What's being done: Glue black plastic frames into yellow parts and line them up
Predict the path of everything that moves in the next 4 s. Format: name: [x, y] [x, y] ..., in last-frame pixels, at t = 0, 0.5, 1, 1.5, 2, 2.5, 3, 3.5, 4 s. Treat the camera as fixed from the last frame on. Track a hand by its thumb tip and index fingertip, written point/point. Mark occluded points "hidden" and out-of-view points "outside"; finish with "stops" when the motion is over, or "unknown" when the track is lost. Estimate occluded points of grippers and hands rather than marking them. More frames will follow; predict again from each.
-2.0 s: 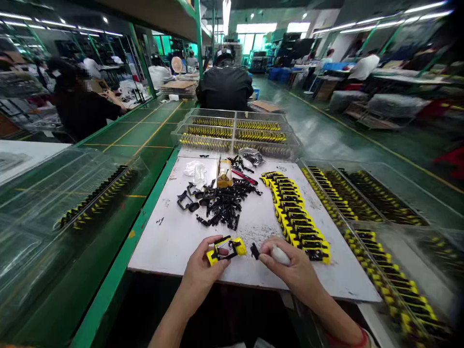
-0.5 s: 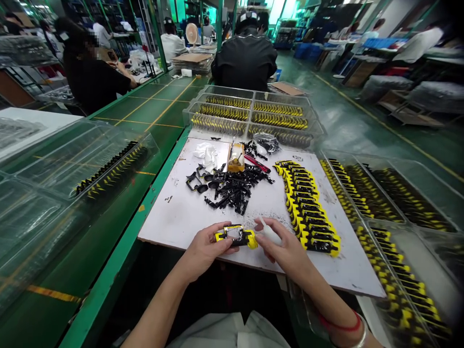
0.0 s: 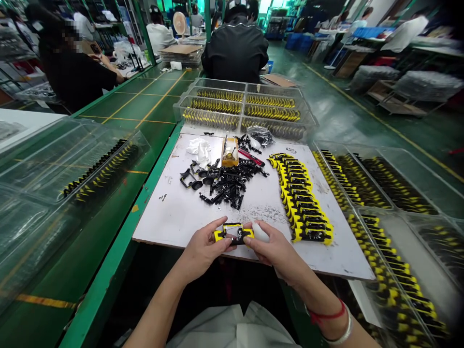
yellow and black plastic shell: [233, 233] [233, 235] [230, 231] [233, 233] [234, 233] [233, 231] [225, 228] [226, 230] [231, 231]
white glue bottle: [260, 232] [260, 233] [254, 247] [257, 253] [258, 247] [255, 246] [250, 235] [250, 235] [256, 230]
left hand: [232, 237]/[228, 217] [230, 243]/[229, 220] [229, 239]/[226, 217] [231, 246]/[226, 218] [235, 251]/[227, 219] [232, 245]/[227, 219] [232, 229]/[236, 220] [235, 234]/[235, 223] [233, 235]/[233, 222]
right hand: [243, 236]/[244, 228] [243, 241]/[244, 232] [248, 242]/[241, 238] [254, 246]/[244, 244] [254, 241]/[245, 239] [250, 240]/[242, 238] [245, 236]/[241, 235] [245, 238]/[242, 238] [241, 232]/[239, 229]

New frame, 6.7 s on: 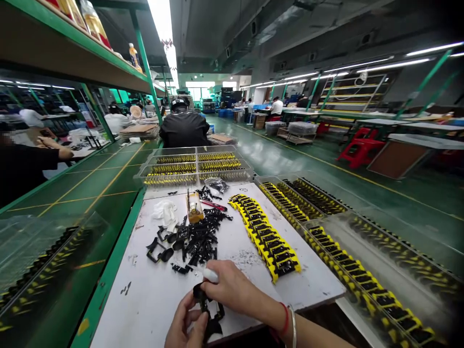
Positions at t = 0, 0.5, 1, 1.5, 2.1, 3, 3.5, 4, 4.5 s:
yellow and black plastic shell: [208, 311] [209, 312] [202, 294] stops
white glue bottle: [210, 276] [202, 275] [215, 260] [223, 278] [219, 279] [220, 278] [228, 289] [231, 297] [233, 295]
left hand: [205, 307]/[191, 291] [212, 329]/[200, 292] [206, 309]/[192, 286] [208, 307]/[193, 285] [207, 310]/[194, 285] stops
right hand: [208, 284]/[209, 286] [204, 285]/[204, 286] [208, 265]/[206, 258] [213, 279]/[215, 272] [209, 279]/[210, 274] [212, 277]/[212, 272] [222, 287]/[221, 281] [224, 295]/[223, 289] [226, 292]/[225, 286]

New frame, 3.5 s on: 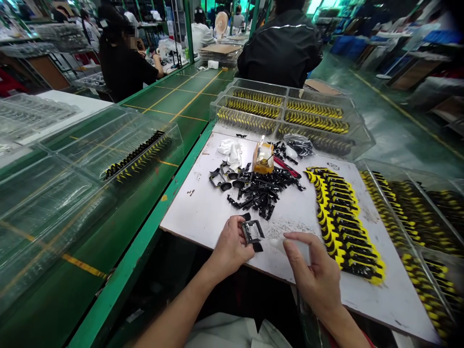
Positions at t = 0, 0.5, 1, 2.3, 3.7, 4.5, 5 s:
white glue bottle: [294, 248] [294, 256] [297, 256] [313, 212] [288, 211] [301, 232] [315, 226]
thin metal pick: hidden hidden hidden hidden [260, 216] [271, 233] [277, 225]
right hand: [288, 243]/[287, 238] [286, 250]/[284, 244] [291, 249]/[289, 244] [314, 206]/[307, 202] [270, 207]/[269, 207] [279, 227]/[280, 226] [290, 219]/[292, 217]

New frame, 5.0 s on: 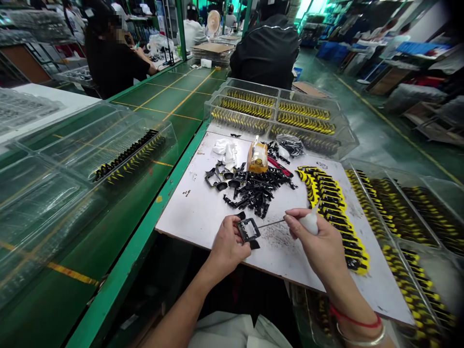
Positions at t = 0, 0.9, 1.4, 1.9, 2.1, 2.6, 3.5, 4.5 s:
yellow and black plastic shell: [248, 230] [250, 231] [261, 226] [276, 232] [281, 231] [282, 243] [360, 283] [356, 254]
white glue bottle: [309, 223] [273, 154] [265, 212] [294, 231] [313, 238] [306, 254] [383, 301] [372, 266]
thin metal pick: [273, 223] [259, 143] hidden hidden hidden hidden hidden hidden
right hand: [285, 217]/[287, 215] [272, 155]/[267, 150] [256, 218]/[250, 215] [275, 231]/[281, 233] [291, 234]/[292, 235] [293, 252]/[293, 239] [368, 294]/[368, 278] [360, 261]/[362, 242]

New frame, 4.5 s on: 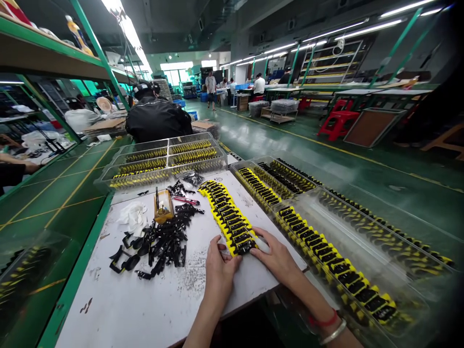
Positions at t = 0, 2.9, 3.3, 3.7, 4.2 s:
white glue bottle: [262, 244] [210, 289] [195, 244] [193, 226] [185, 235]
yellow and black plastic shell: [123, 260] [180, 298] [141, 331] stops
right hand: [255, 246]/[252, 228] [190, 294]/[194, 288] [186, 248]/[186, 244] [184, 231]/[186, 232] [178, 238]/[180, 235]

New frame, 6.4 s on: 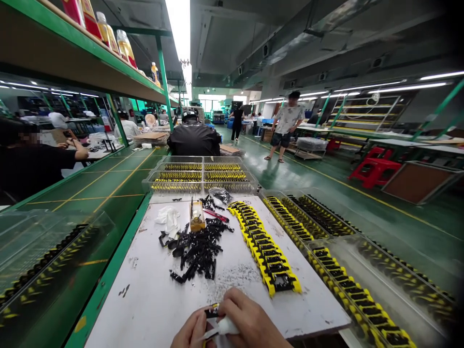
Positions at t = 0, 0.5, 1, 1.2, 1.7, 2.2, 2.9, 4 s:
white glue bottle: [226, 327] [239, 312] [245, 344] [244, 343] [238, 325] [232, 319] [232, 327] [241, 305]
yellow and black plastic shell: [212, 314] [216, 313] [216, 317] [215, 318] [213, 317] [210, 326] [210, 322] [215, 318]
small black plastic insert: hidden [219, 306] [219, 331] [218, 329] [216, 324] [212, 332] [214, 329] [220, 327]
right hand: [227, 330]/[220, 322] [232, 311]/[229, 310] [234, 331]/[228, 330] [233, 329]/[228, 327] [233, 321]/[227, 324] [230, 322]/[229, 327] [232, 327]/[227, 327] [224, 320]/[225, 310]

